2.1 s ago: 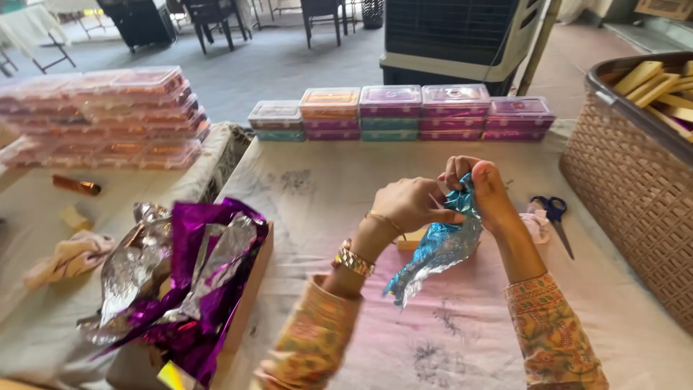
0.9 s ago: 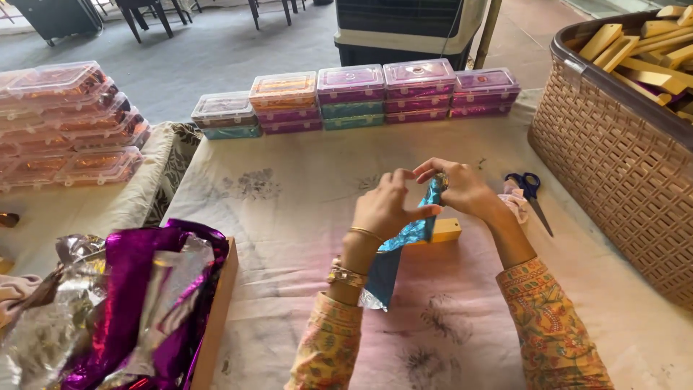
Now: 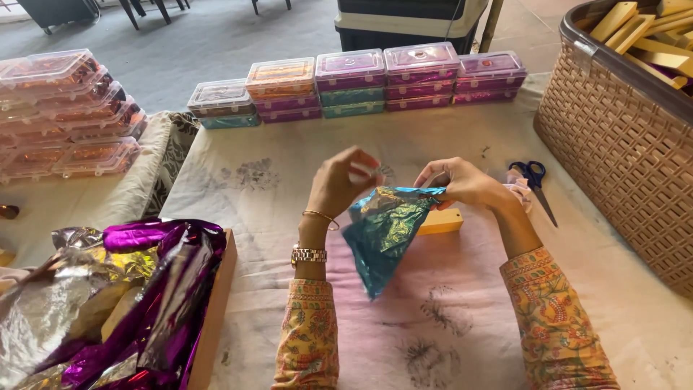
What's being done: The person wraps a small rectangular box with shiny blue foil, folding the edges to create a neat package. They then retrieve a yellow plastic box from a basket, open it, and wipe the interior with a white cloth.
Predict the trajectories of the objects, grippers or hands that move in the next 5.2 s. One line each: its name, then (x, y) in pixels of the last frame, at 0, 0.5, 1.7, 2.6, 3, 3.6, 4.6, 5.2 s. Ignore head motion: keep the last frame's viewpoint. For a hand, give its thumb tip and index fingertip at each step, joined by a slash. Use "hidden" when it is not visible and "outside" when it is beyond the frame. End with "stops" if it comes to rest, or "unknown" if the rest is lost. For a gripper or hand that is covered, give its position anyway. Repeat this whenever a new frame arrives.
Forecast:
shiny blue foil sheet: (388, 230) (386, 234) (393, 247) (416, 217) (403, 202) stops
stacked yellow rectangular box: (437, 221) (437, 221) (416, 179) (420, 243) (417, 252) (419, 250) (431, 236) (425, 235)
left hand: (385, 182)/(375, 169) (392, 192)/(393, 186) (392, 197)/(374, 189) (406, 215)/(389, 194) (413, 224)/(394, 208) (396, 204)/(391, 202) (401, 256)/(402, 232) (402, 254)/(393, 230)
right hand: (433, 202)/(418, 189) (430, 198)/(417, 189) (433, 202)/(418, 183) (452, 246)/(438, 229) (444, 253)/(426, 230) (439, 260)/(429, 234) (457, 245)/(447, 220) (454, 240)/(444, 215)

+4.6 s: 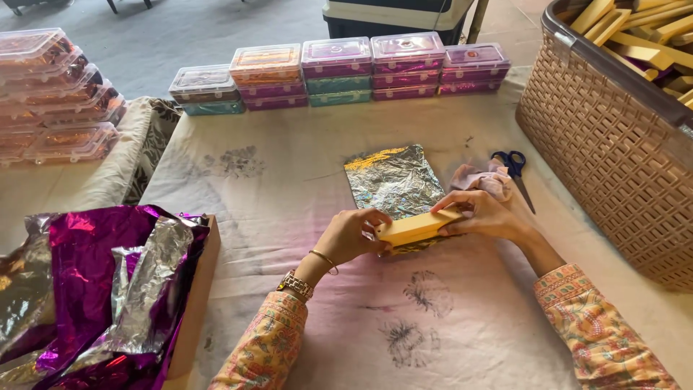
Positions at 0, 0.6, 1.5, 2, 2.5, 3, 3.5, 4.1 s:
shiny blue foil sheet: (395, 190) (395, 190) (393, 188) (394, 190) (398, 192) (403, 205) (401, 205) (397, 206)
left hand: (389, 247)/(390, 224) (389, 245)/(380, 221) (408, 264)/(401, 218) (392, 237)/(389, 232) (393, 234)/(386, 224) (384, 226)/(373, 225) (383, 224)/(373, 195) (377, 218)/(374, 213)
right hand: (443, 236)/(433, 212) (440, 231)/(431, 207) (444, 229)/(432, 204) (438, 237)/(429, 205) (442, 227)/(429, 207) (439, 219)/(435, 217) (436, 206)/(439, 182) (422, 236)/(418, 216)

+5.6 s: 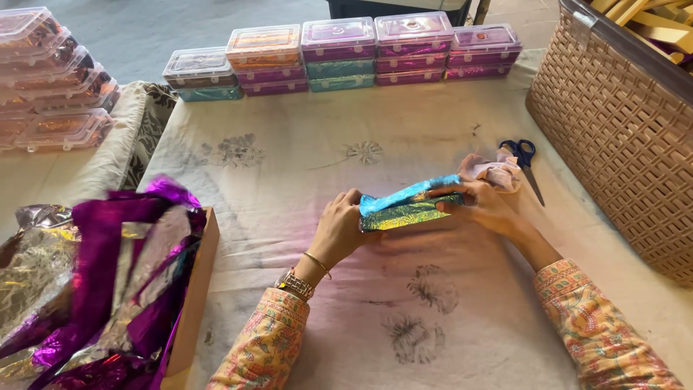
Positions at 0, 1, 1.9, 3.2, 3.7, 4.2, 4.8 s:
left hand: (385, 234)/(373, 210) (370, 202)/(365, 198) (378, 221)/(387, 204) (379, 205)/(372, 208) (377, 209)/(382, 202) (380, 220)/(388, 205) (369, 217)/(383, 205)
right hand: (440, 208)/(432, 196) (442, 218)/(445, 187) (439, 219)/(445, 196) (442, 194)/(462, 148) (441, 218)/(440, 200) (442, 209)/(442, 198) (440, 214)/(432, 197)

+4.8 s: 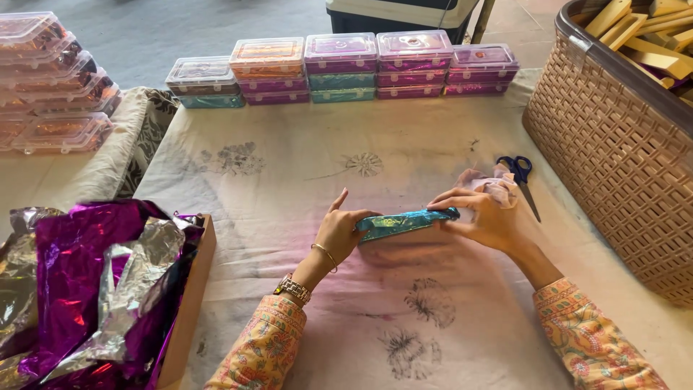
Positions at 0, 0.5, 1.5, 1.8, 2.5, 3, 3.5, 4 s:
shiny blue foil sheet: (406, 223) (408, 220) (412, 219) (420, 218) (417, 215) (332, 174) (321, 187) (316, 187)
left hand: (368, 228)/(382, 216) (370, 229)/(388, 214) (389, 235)/(386, 211) (388, 228)/(382, 210) (382, 234)/(379, 214) (320, 200)/(306, 198) (309, 199)/(280, 179) (297, 199)/(286, 200)
right hand: (438, 226)/(431, 209) (437, 224)/(426, 209) (434, 209)/(424, 198) (421, 226)/(415, 194) (422, 216)/(419, 201) (424, 215)/(429, 184) (426, 216)/(427, 185) (424, 216)/(423, 186)

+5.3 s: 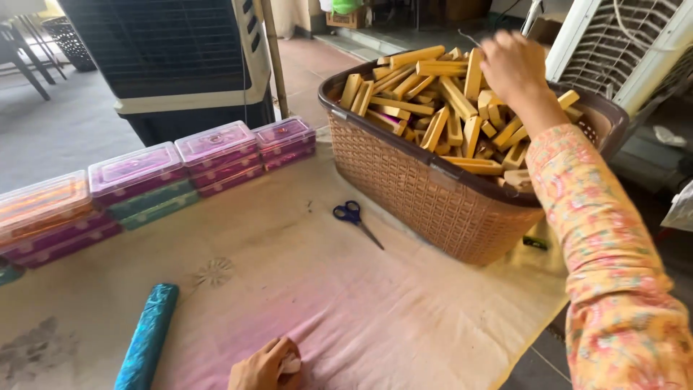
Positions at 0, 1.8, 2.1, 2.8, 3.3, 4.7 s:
pale pinkish-white cloth: (289, 365) hidden hidden hidden (179, 347) (126, 337)
flat yellow box piece with holes: hidden hidden hidden (474, 118) (439, 59) (239, 389)
right hand: (477, 65)/(487, 59) (437, 137)/(462, 121) (439, 128)/(459, 93) (450, 120)/(459, 118) (454, 61)/(454, 62) (207, 367)/(165, 331)

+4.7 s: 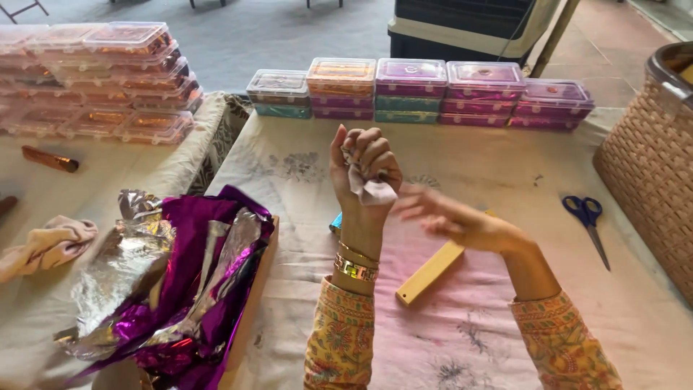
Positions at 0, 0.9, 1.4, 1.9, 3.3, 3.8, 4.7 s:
pale pinkish-white cloth: (370, 185) (479, 241) (430, 272) (458, 236) (436, 262) (428, 251) (448, 237)
flat yellow box piece with holes: (431, 271) (434, 260) (452, 239) (445, 245) (448, 239) (453, 233) (448, 240)
left hand: (342, 125)/(348, 147) (406, 292)/(408, 252) (434, 282)/(419, 246) (433, 276)/(419, 251) stops
right hand: (429, 237)/(396, 197) (482, 247)/(490, 224) (440, 290)/(428, 272) (461, 258)/(455, 248) (447, 278)/(439, 260) (448, 274)/(428, 254) (458, 258)/(444, 242)

